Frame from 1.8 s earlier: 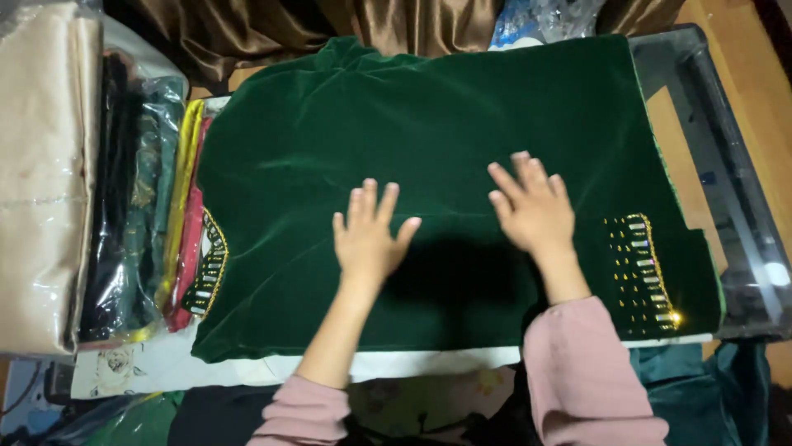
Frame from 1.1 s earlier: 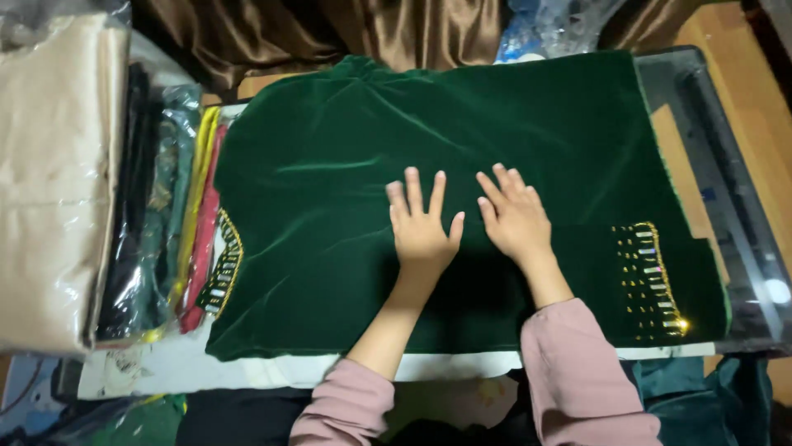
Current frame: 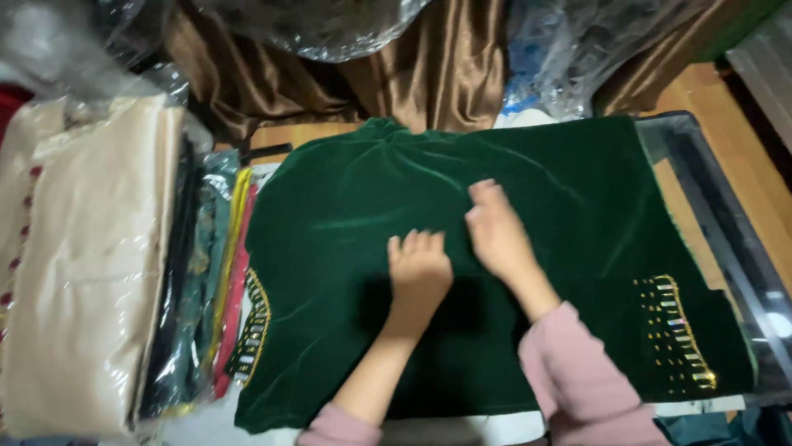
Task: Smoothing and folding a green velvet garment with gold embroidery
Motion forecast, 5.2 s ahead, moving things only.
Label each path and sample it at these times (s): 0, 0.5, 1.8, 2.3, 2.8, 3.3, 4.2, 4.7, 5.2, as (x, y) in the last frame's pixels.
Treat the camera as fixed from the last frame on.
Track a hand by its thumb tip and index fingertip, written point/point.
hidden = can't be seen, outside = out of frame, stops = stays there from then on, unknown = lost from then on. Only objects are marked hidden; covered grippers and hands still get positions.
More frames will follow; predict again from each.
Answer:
left hand: (437, 252)/(443, 236) (480, 260)/(471, 223) (423, 321)/(408, 284) (476, 331)/(469, 291) (516, 325)/(530, 294) (478, 321)/(463, 286) (484, 337)/(480, 295) (393, 336)/(377, 300) (344, 311)/(323, 285)
right hand: (473, 209)/(470, 188) (572, 209)/(577, 188) (507, 304)/(519, 265) (546, 324)/(544, 290) (523, 324)/(529, 286) (597, 298)/(624, 269) (509, 328)/(514, 289) (513, 317)/(516, 277) (437, 270)/(441, 254)

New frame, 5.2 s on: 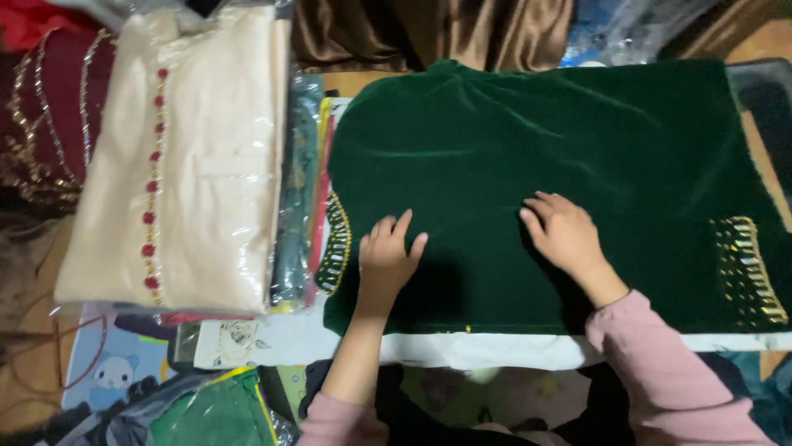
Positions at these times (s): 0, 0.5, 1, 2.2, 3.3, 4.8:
green velvet garment with gold embroidery: (544, 204) (544, 204) (518, 193) (525, 204) (580, 230) (572, 256)
left hand: (427, 239)/(410, 211) (414, 232)/(397, 204) (409, 229)/(391, 204) (405, 217)/(383, 191) (457, 231)/(419, 209) (414, 234)/(391, 221)
right hand: (523, 216)/(525, 203) (390, 139)/(362, 108) (380, 114)/(378, 97) (489, 60)/(501, 62) (471, 296)/(499, 286) (637, 208)/(647, 208)

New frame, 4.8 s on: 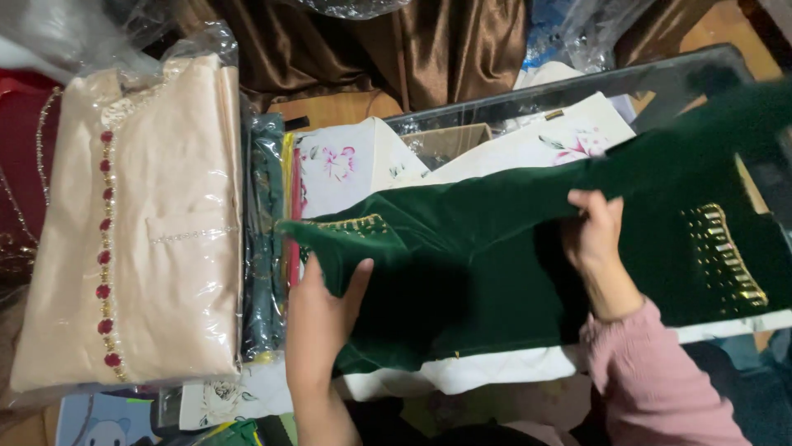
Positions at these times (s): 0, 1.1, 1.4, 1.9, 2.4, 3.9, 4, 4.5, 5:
green velvet garment with gold embroidery: (532, 254) (533, 278) (531, 284) (529, 281) (527, 277) (518, 275) (511, 272) (526, 258) (522, 260)
left hand: (367, 269)/(343, 260) (464, 289)/(498, 273) (491, 311)/(524, 261) (520, 302)/(527, 284) (582, 230)/(590, 198) (602, 192)/(574, 175) (624, 192)/(594, 176) (701, 205)/(694, 190) (670, 207)/(660, 175)
right hand: (582, 198)/(591, 195) (666, 248)/(641, 240) (719, 267)/(714, 269) (716, 287)/(760, 282) (705, 194)/(722, 191) (718, 186)/(734, 200) (699, 195)/(711, 214) (751, 194)/(767, 191) (728, 196)/(759, 189)

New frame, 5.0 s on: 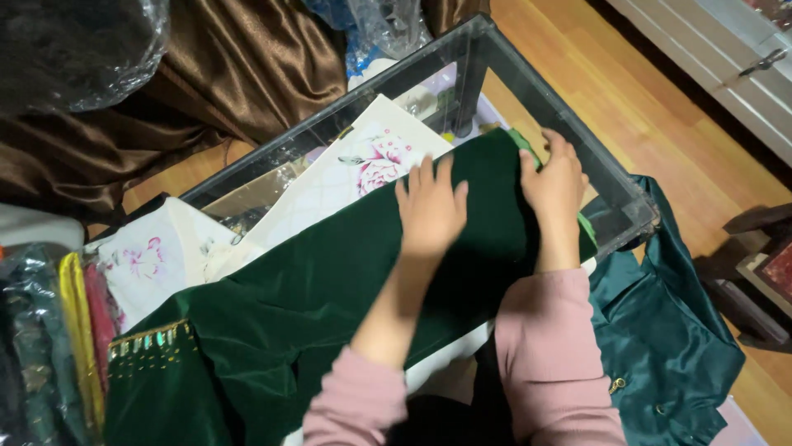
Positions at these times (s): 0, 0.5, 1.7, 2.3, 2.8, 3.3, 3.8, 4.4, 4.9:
green velvet garment with gold embroidery: (353, 297) (343, 322) (348, 330) (350, 333) (349, 346) (337, 324) stops
left hand: (467, 187)/(449, 159) (446, 243)/(425, 211) (400, 296)/(405, 267) (402, 308)/(414, 289) (431, 284)/(427, 269) (431, 269)/(427, 230) (425, 235)/(421, 206) (431, 226)/(418, 198) (429, 227)/(419, 198)
right hand: (520, 152)/(543, 134) (498, 167)/(521, 140) (536, 218)/(548, 221) (546, 230)/(550, 238) (520, 220)/(531, 201) (470, 224)/(471, 187) (421, 213)/(412, 193) (423, 184)/(427, 160) (469, 165)/(489, 129)

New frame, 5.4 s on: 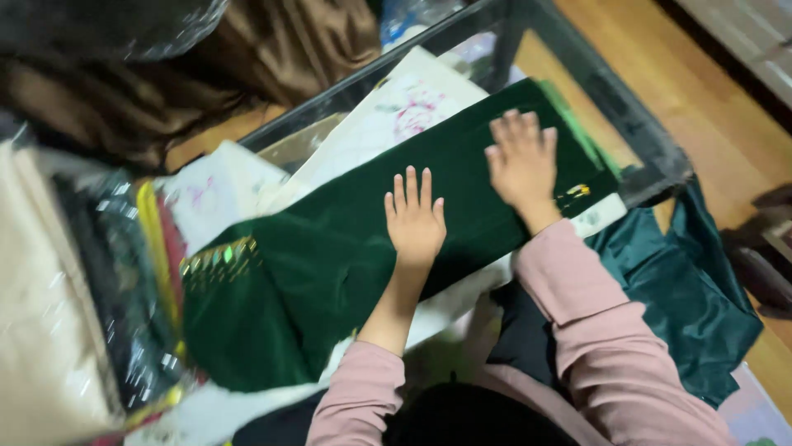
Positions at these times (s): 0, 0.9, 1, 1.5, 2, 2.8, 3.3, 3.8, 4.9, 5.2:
green velvet garment with gold embroidery: (394, 233) (390, 257) (390, 258) (350, 314) (378, 261) (376, 270) (363, 276) (361, 278) (395, 239) (378, 252)
left hand: (442, 200)/(427, 171) (310, 336)/(250, 307) (284, 354)/(239, 326) (329, 352)/(287, 305) (278, 324)/(253, 309) (288, 365)/(276, 370) (251, 342)/(258, 341) (280, 289)/(253, 252) (288, 267)/(280, 254) (300, 304)/(288, 287)
right hand: (489, 150)/(494, 120) (371, 267)/(356, 249) (367, 270)/(347, 249) (357, 255)/(373, 292) (356, 287)/(391, 299) (408, 259)/(403, 236) (421, 249)/(432, 216) (300, 260)/(279, 247) (313, 265)/(311, 237) (423, 209)/(431, 175)

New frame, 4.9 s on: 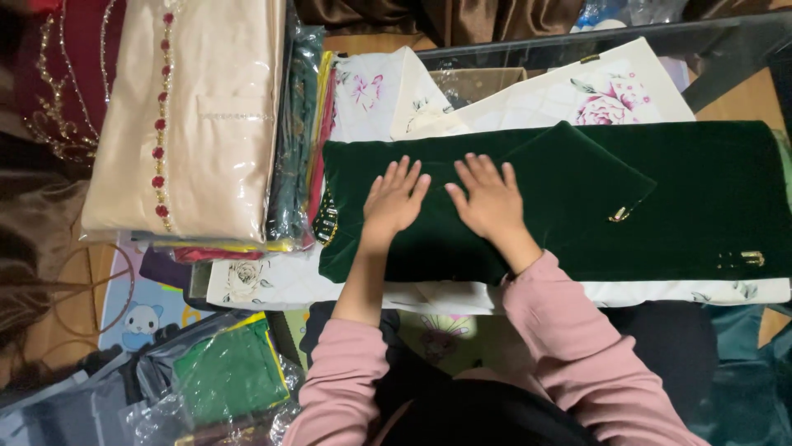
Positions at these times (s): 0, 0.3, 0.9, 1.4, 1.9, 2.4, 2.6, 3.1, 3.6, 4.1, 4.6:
left hand: (427, 178)/(416, 165) (430, 213)/(421, 195) (431, 200)/(436, 190) (495, 206)/(476, 173) (505, 233)/(523, 192) (473, 257)/(518, 220) (479, 271)/(514, 227) (512, 288)/(514, 241) (568, 238)/(581, 204) (555, 263)/(541, 204) (566, 214)/(585, 183)
right hand: (451, 189)/(457, 164) (588, 193)/(625, 165) (605, 196)/(601, 208) (605, 220)/(591, 236) (672, 166)/(679, 178) (663, 222)/(648, 208) (654, 243)/(673, 244) (655, 234)/(685, 244) (578, 220)/(583, 187) (648, 195)/(663, 171) (586, 192)/(601, 161)

